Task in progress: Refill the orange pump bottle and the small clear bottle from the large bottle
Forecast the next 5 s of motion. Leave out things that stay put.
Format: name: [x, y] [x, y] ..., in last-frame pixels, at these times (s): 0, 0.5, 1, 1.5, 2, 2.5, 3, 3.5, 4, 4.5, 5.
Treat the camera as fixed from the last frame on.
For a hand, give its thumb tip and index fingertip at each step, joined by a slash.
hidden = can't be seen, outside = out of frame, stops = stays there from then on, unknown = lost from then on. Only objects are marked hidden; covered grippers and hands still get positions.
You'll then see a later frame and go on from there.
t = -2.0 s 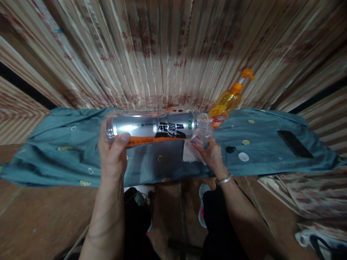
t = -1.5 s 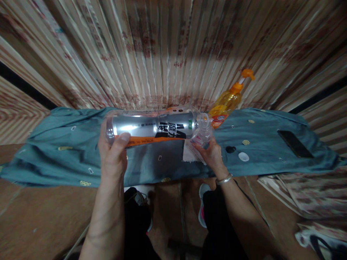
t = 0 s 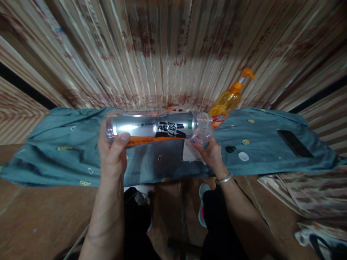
left hand: [129, 135]/[121, 116] [131, 135]/[122, 119] [131, 132]/[125, 121] [130, 130]/[127, 120] [131, 130]/[123, 116] [129, 132]/[125, 121] [130, 133]/[125, 125] [131, 133]/[124, 119] [132, 133]/[126, 121] [132, 133]/[125, 119] [133, 134]/[125, 118]

